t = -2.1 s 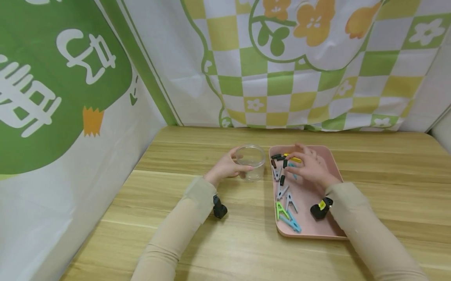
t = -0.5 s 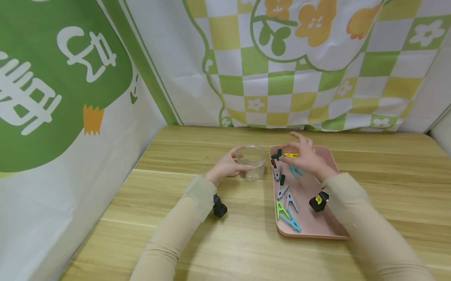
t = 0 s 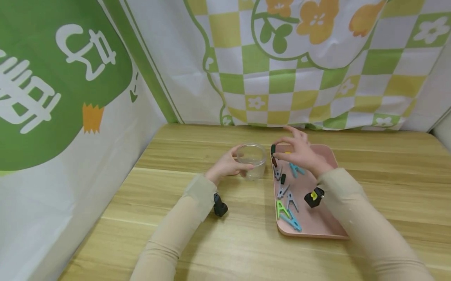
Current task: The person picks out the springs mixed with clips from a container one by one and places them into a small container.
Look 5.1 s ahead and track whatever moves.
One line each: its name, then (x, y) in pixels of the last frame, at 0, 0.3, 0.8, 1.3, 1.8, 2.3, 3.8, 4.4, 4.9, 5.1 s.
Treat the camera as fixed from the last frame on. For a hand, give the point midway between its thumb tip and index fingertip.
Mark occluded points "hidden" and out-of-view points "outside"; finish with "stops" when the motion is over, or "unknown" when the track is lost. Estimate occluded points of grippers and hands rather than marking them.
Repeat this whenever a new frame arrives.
small black spring: (273, 148) (269, 149) (262, 150) (259, 149) (257, 150) (255, 150) (253, 177) stops
right hand: (267, 150) (262, 149) (256, 150) (253, 150) (251, 152) (249, 152) (252, 153) (259, 151) (267, 153) (269, 155)

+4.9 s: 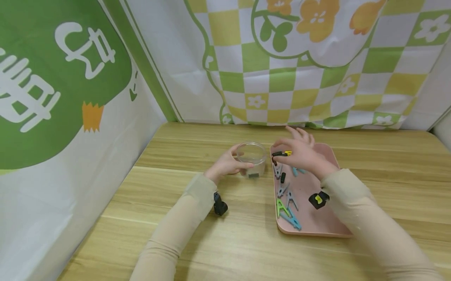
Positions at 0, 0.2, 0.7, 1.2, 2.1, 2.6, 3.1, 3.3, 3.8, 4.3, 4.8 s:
right hand: (267, 152) (269, 154) (274, 161) (275, 171) (276, 176) (275, 177) (275, 177) (275, 177) (275, 177) (275, 175) (274, 172)

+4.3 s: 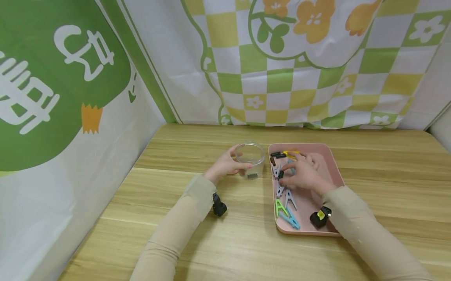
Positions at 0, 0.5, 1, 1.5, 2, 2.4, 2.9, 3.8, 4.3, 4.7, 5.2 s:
small black spring: (280, 175) (280, 172) (279, 171) (279, 171) (277, 169) (276, 167) (274, 159) (270, 149) (265, 149) (261, 148) (260, 148)
right hand: (273, 175) (273, 172) (273, 172) (272, 172) (270, 169) (268, 167) (268, 159) (263, 151) unknown

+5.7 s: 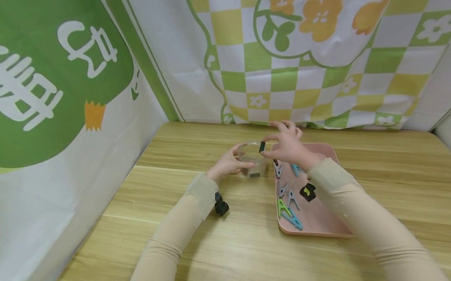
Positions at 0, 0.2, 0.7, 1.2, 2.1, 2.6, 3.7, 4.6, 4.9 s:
small black spring: (262, 147) (262, 147) (250, 172) stops
right hand: (255, 148) (255, 148) (257, 147) (261, 147) (271, 147) (275, 151) (277, 155) stops

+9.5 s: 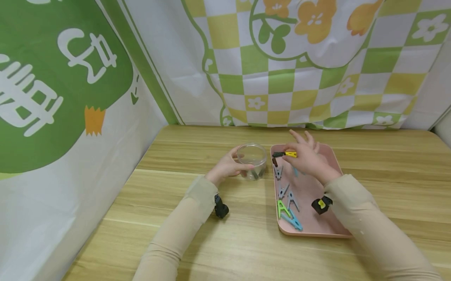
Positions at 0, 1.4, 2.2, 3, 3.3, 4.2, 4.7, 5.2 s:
small black spring: (280, 154) (265, 148) (259, 151) (255, 159) stops
right hand: (276, 155) (262, 149) (255, 151) (253, 148) (256, 148) (266, 146) (272, 147) (274, 150)

